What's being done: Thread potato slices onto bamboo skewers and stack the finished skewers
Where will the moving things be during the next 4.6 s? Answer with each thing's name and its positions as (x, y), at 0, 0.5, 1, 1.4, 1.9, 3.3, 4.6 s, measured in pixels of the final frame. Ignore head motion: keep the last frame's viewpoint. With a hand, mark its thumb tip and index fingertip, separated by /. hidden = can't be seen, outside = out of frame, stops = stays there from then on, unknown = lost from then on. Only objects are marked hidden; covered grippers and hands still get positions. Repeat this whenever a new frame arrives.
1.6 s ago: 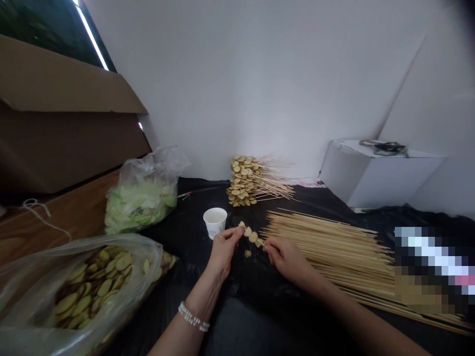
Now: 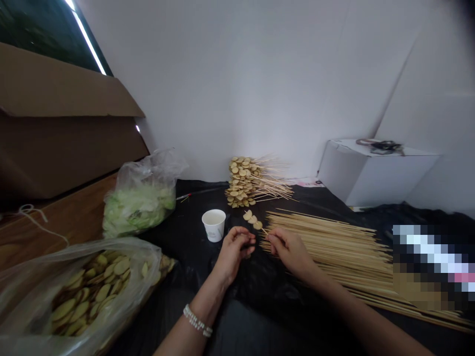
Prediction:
bamboo skewer with potato slices: (258, 225) (249, 234) (250, 234) (253, 241) (253, 242) (254, 245) (258, 239)
left hand: (253, 235)/(249, 233) (252, 233)/(251, 231) (260, 237)/(259, 235) (244, 230)/(245, 227) (243, 229)/(243, 224) (241, 227)/(239, 228) (235, 225)/(232, 218)
right hand: (270, 235)/(272, 249) (264, 246)/(266, 258) (265, 244)/(266, 257) (264, 248)/(265, 261) (263, 249)/(264, 260) (262, 251)/(263, 263) (267, 244)/(267, 255)

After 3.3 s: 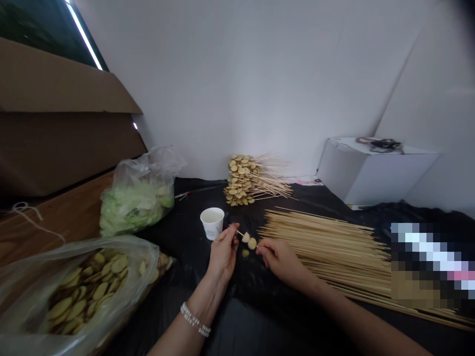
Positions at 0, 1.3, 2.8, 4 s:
left hand: (239, 226)/(238, 227) (233, 224)/(231, 217) (227, 220)/(225, 214) (232, 221)/(230, 217)

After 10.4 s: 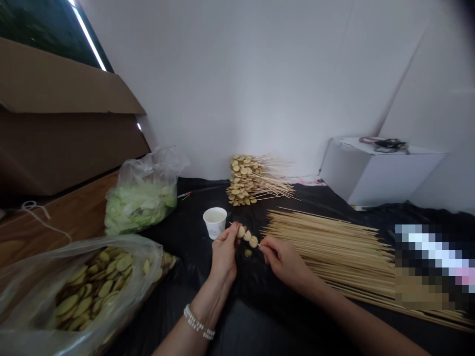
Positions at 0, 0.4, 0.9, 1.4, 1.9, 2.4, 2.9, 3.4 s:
bamboo skewer with potato slices: (253, 241) (245, 235) (253, 222) (279, 201) (253, 164) (252, 165) hidden hidden
left hand: (240, 223)/(242, 227) (228, 218)/(233, 221) (254, 230)/(257, 232) (265, 240)/(265, 242) (265, 242)/(266, 244) (265, 241)/(266, 244) (267, 242)/(268, 242) (269, 247)/(270, 247)
right hand: (263, 248)/(265, 258) (264, 246)/(263, 254) (270, 236)/(268, 241) (292, 213)/(291, 217) (263, 170)/(259, 173) (267, 169)/(264, 171) (293, 214)/(289, 216) (298, 238)/(294, 243)

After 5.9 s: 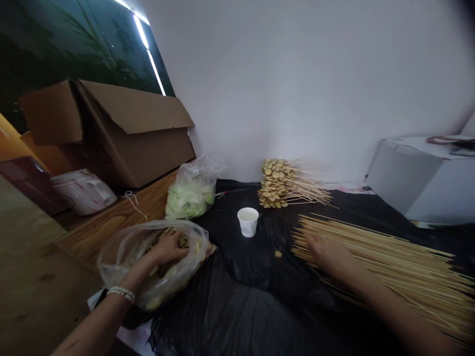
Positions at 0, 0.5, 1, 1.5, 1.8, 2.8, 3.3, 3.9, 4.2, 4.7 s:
handful of potato slices: hidden hidden hidden (178, 241) (178, 238) hidden hidden (244, 189) (244, 190) (249, 186)

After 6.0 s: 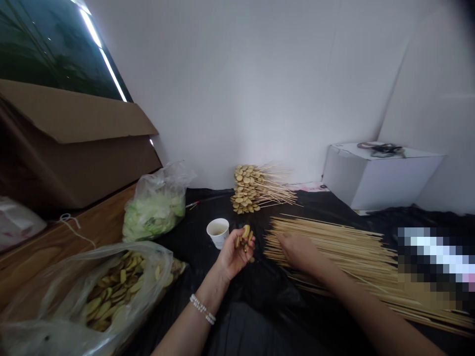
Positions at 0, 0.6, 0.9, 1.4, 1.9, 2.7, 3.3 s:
handful of potato slices: (245, 236) (255, 250) (257, 256) (232, 245) (232, 243) (234, 244) (239, 249)
thin potato scrap: (241, 229) (241, 229) (241, 232) (254, 219) hidden hidden hidden
left hand: (245, 231)/(249, 235) (255, 250)/(255, 246) (255, 258)/(257, 253) (236, 236)/(235, 241) (233, 232)/(234, 237) (236, 233)/(239, 237) (243, 236)/(242, 239)
right hand: (283, 245)/(280, 244) (262, 230)/(261, 233) (244, 231)/(241, 230) (254, 222)/(253, 223) (253, 264)/(248, 261) (252, 266)/(244, 263) (246, 240)/(243, 241)

